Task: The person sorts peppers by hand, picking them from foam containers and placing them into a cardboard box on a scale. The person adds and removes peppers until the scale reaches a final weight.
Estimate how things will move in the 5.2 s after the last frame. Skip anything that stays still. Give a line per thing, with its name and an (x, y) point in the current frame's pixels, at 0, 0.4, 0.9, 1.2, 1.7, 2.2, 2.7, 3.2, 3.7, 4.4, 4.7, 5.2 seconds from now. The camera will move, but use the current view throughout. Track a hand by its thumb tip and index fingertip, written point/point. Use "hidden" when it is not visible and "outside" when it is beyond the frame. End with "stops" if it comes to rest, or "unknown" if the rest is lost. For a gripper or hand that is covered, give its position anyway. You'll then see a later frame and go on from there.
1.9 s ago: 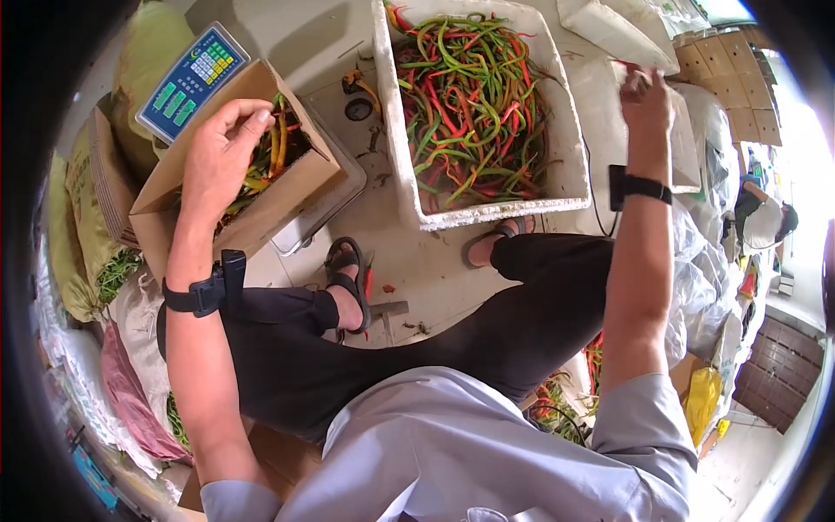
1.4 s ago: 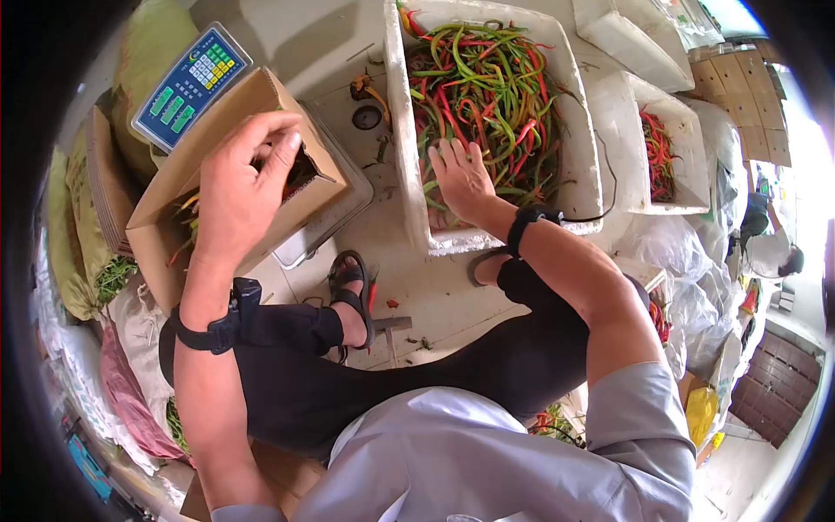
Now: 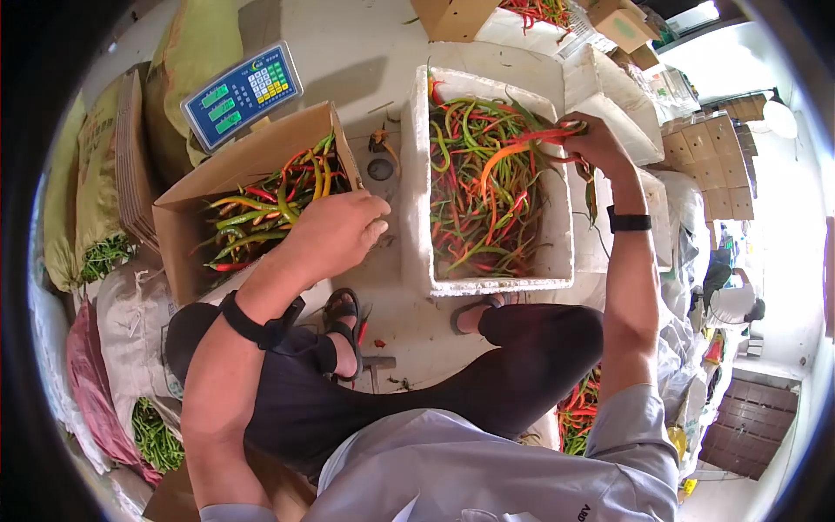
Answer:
bunch of red and green peppers: (555, 141) (551, 69) (362, 5) (352, 47) (276, 93) (235, 170) (267, 217) (271, 199) stops
long orange pepper: (498, 159) (477, 89) (187, 115) (241, 212) hidden hidden hidden hidden hidden hidden hidden hidden
left hand: (381, 225)/(381, 214) (374, 187)/(366, 158) (189, 170)/(189, 154) (204, 238)/(203, 213) (240, 181)/(250, 181) (160, 191)/(181, 169) (121, 184)/(127, 171) (195, 218)/(207, 192) (204, 225)/(208, 217) (253, 229)/(282, 187) (256, 213)/(277, 177) (308, 156)/(310, 129)
right hand: (563, 144)/(556, 128) (580, 76)/(568, 55) outside (337, 42)/(315, 26) (250, 95)/(228, 88) (232, 177)/(202, 169) (273, 213)/(239, 193) (254, 146)/(237, 137) (308, 137)/(291, 115) (469, 213)/(463, 189) (495, 227)/(493, 217) (458, 238)/(455, 208)

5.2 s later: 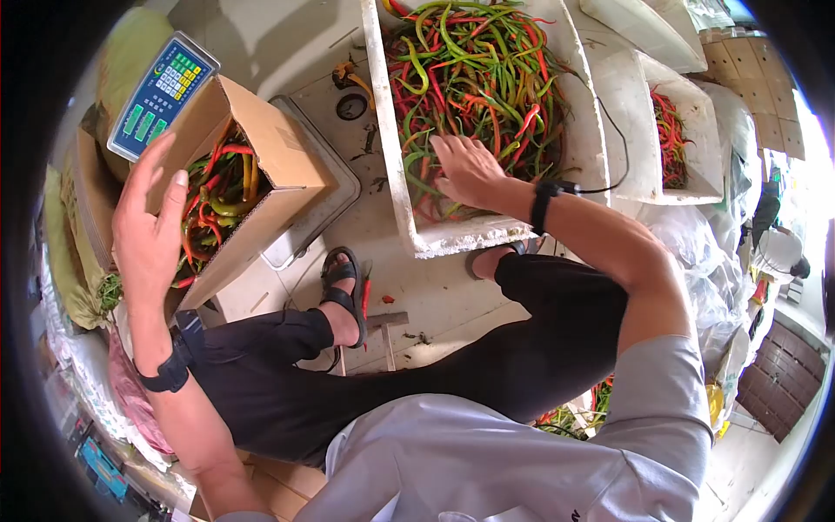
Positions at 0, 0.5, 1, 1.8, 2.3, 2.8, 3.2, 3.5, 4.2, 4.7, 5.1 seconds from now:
bunch of green, red and brownish peppers: hidden hidden hidden hidden (479, 116) (573, 60) outside (181, 116) (175, 166) (189, 176) (192, 196)
left hand: (175, 174)/(170, 140) (229, 179)/(230, 141) (239, 189)/(245, 148) (252, 198)/(250, 162) (238, 202)/(236, 164) (261, 215)/(265, 174) (140, 166)/(197, 133) (59, 277)/(83, 206) (100, 256)/(102, 222) (118, 247)/(124, 231) (126, 253)/(131, 245)
right hand: (447, 178)/(436, 140) (424, 161)/(439, 118) (423, 174)/(426, 133) (414, 151)/(437, 117) (460, 95)/(466, 82) (586, 17)/(566, 12) unknown

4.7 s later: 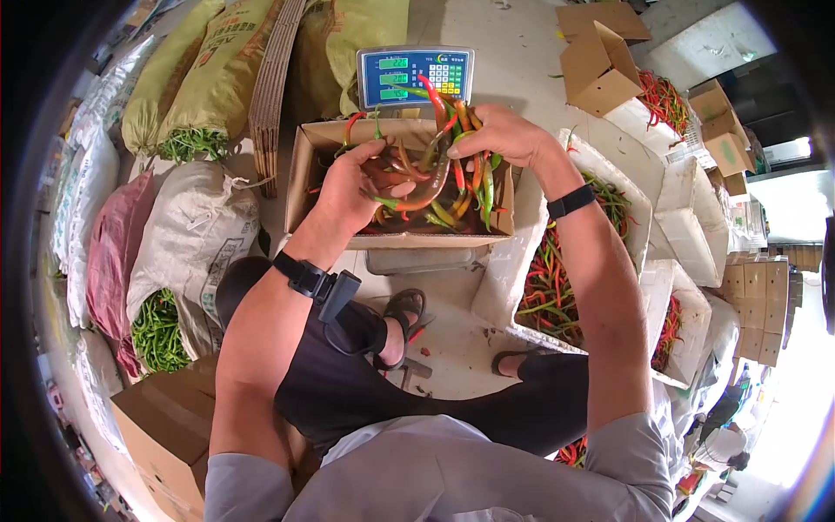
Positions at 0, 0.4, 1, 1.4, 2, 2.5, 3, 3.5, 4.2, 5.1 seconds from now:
bunch of green, red and brownish peppers: (437, 163) (422, 175) (426, 186) stops
bunch of mostly red peppers: hidden hidden hidden hidden hidden hidden hidden hidden (568, 253) (664, 245)
left hand: (378, 143)/(396, 142) (358, 151)/(372, 153) (332, 153)/(326, 145) (402, 196)/(389, 181) (418, 180)/(389, 179) (415, 212)/(398, 201) (476, 188)/(470, 167) (505, 206)/(504, 186) (528, 224)/(530, 207) (542, 244)/(542, 231)
right hand: (453, 150)/(449, 137) (441, 169)/(441, 163) (452, 159)/(444, 134) (543, 203)/(539, 186) (562, 231)/(562, 218) (542, 285)/(544, 271) (518, 267)/(544, 249) (518, 268)/(533, 258) (578, 262)/(577, 259) (712, 216)/(705, 218)

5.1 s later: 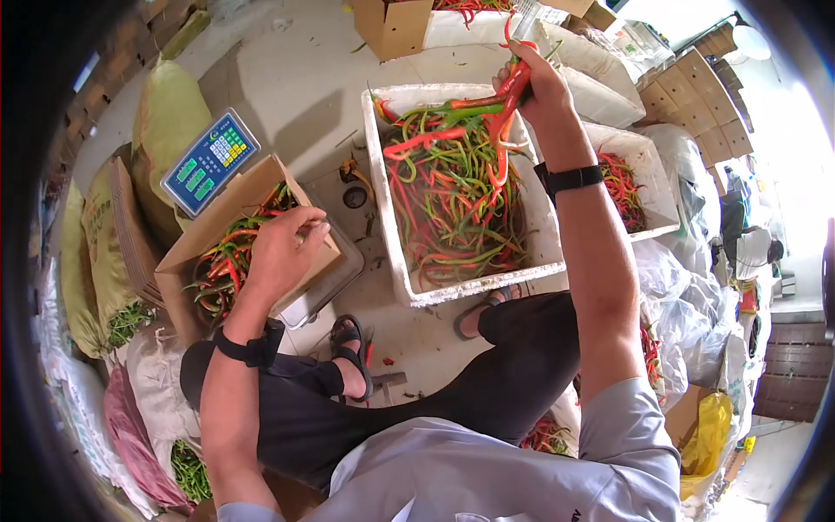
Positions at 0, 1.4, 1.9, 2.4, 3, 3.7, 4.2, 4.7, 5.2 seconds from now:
open cardboard box: (245, 248) (245, 248) (245, 248) (245, 248) (245, 248) (245, 248) (245, 248) (261, 264) (258, 272)
bunch of mostly red peppers: (485, 117) (215, 199) (228, 205) (210, 224) (218, 229) (227, 252) (230, 264) stops
small red pepper: hidden hidden hidden hidden hidden (349, 180) (349, 180) (346, 166) (249, 213)
left hand: (324, 230)/(321, 217) (191, 236)/(177, 202) (216, 235)/(191, 216) (174, 235)/(181, 227) (172, 253)/(174, 228) (163, 283)/(160, 292) (150, 213)/(141, 183) (206, 246)/(196, 232) (205, 261)/(200, 236)
right hand: (511, 45)/(511, 54) (132, 198)/(142, 205) (155, 226)/(160, 227) (160, 237)/(152, 203) (177, 220)/(168, 212) (290, 162)/(289, 154) (335, 143)/(341, 145) (351, 172)/(357, 170) (259, 208)/(251, 207)

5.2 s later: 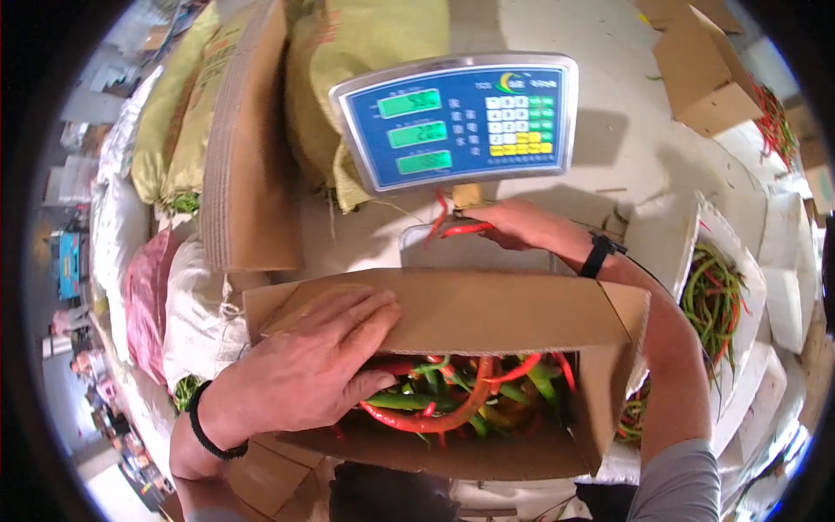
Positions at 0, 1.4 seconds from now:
open cardboard box: (446, 369) (443, 341)
small red pepper: (466, 230) outside
thin curved red pepper: (440, 211) (187, 435)
left hand: (386, 385)/(390, 307) (385, 320)/(377, 290)
right hand: (482, 231)/(469, 215) outside

